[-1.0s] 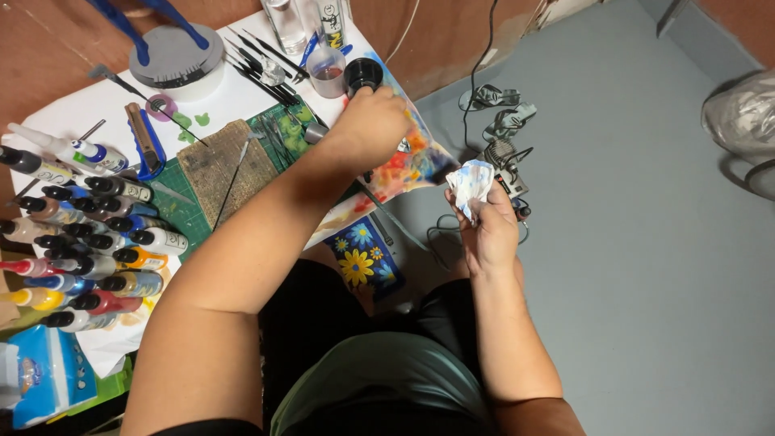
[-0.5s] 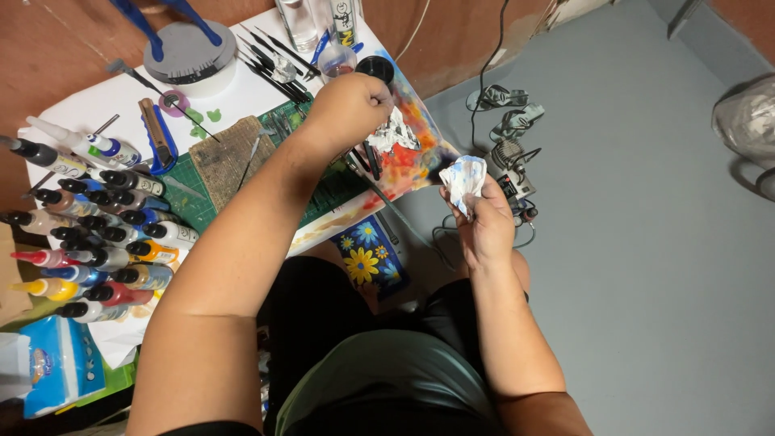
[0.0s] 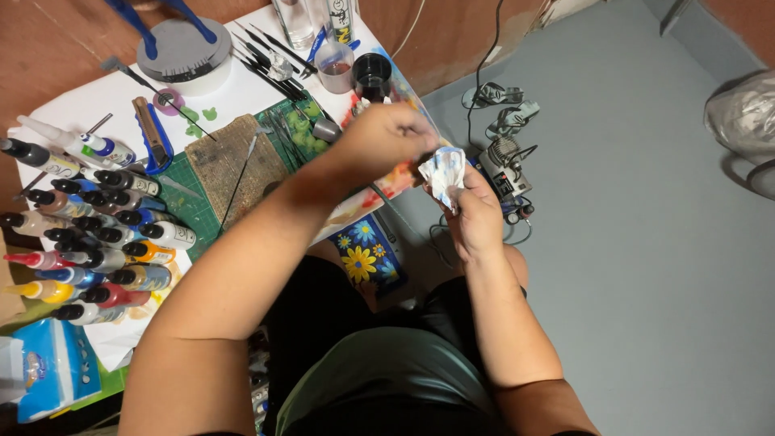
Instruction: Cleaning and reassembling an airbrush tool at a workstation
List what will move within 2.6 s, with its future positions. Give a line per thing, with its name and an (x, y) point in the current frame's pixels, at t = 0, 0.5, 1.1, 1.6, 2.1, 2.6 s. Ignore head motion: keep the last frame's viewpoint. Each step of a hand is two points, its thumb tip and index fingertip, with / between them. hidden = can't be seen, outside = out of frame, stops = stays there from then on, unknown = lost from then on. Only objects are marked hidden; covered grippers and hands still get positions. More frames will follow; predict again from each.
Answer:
paint-stained white tissue: (443, 173) (447, 191) (433, 218) (418, 244) (406, 264) (402, 275)
small metal airbrush part: (434, 140) (433, 159) (422, 205) (410, 236) (392, 254) (389, 258)
left hand: (439, 142)/(442, 138) (441, 162)/(449, 157) (426, 206)/(422, 205) (409, 234)/(414, 239) (390, 257)/(392, 253) (389, 261)/(389, 266)
right hand: (449, 189)/(448, 156) (456, 187)/(455, 174) (427, 213)/(434, 206) (412, 236)/(411, 242) (402, 259)/(402, 264) (401, 275)/(391, 270)

